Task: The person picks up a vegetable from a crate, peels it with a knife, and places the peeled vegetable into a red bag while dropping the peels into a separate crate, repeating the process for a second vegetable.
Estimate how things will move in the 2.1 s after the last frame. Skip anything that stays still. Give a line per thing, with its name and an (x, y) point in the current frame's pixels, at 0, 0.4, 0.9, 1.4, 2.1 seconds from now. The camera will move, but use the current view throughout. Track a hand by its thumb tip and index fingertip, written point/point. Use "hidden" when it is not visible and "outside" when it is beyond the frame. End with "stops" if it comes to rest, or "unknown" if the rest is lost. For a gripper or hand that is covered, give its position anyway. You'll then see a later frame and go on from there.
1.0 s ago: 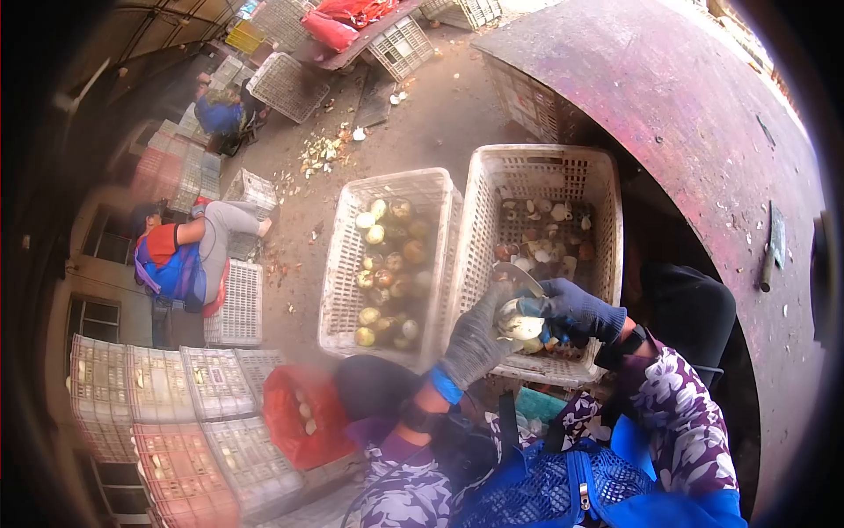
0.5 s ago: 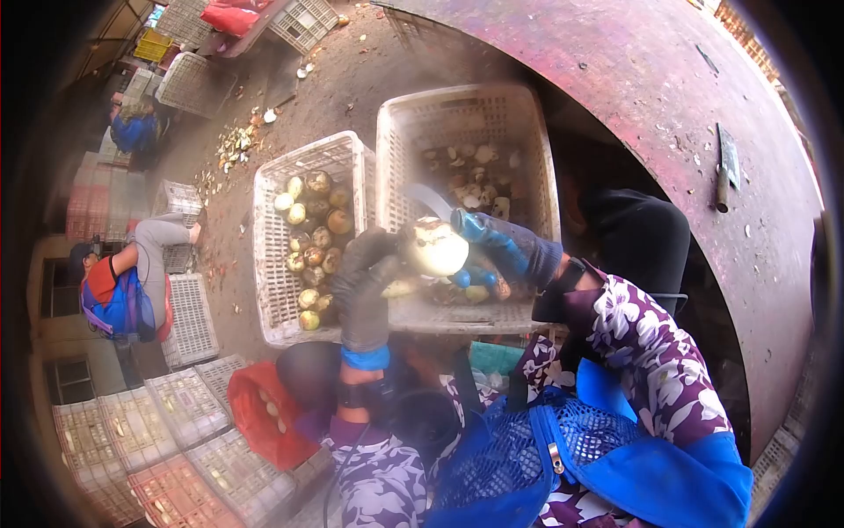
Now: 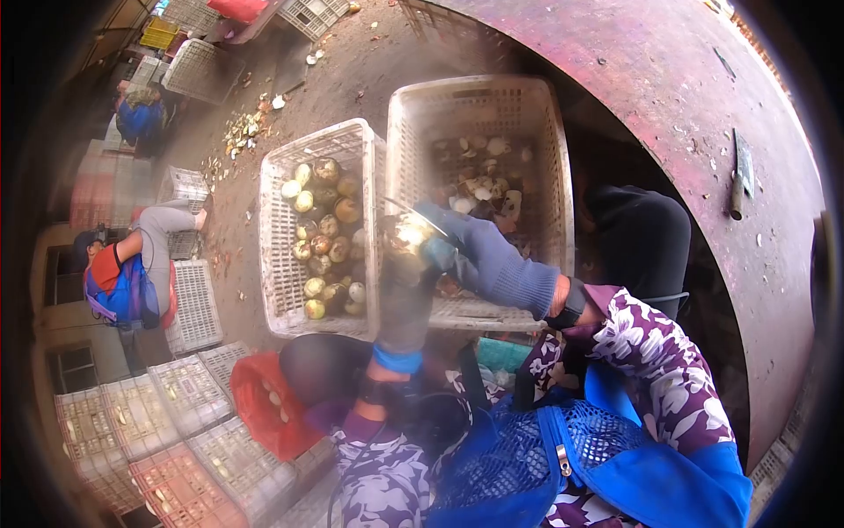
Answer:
partly peeled onion: (411, 235) (409, 248) (417, 254) (430, 270) (438, 286)
curved knife with blue handle: (430, 223) (434, 253) (437, 263) (449, 270) (455, 239)
left hand: (435, 256)/(418, 228) (429, 262)/(410, 226) (444, 269)/(420, 232) (448, 283)/(434, 247) (432, 306)/(423, 264)
right hand: (432, 252)/(420, 215) (458, 261)/(437, 219) (460, 260)/(440, 213) (467, 260)/(447, 219) (480, 242)/(460, 219)

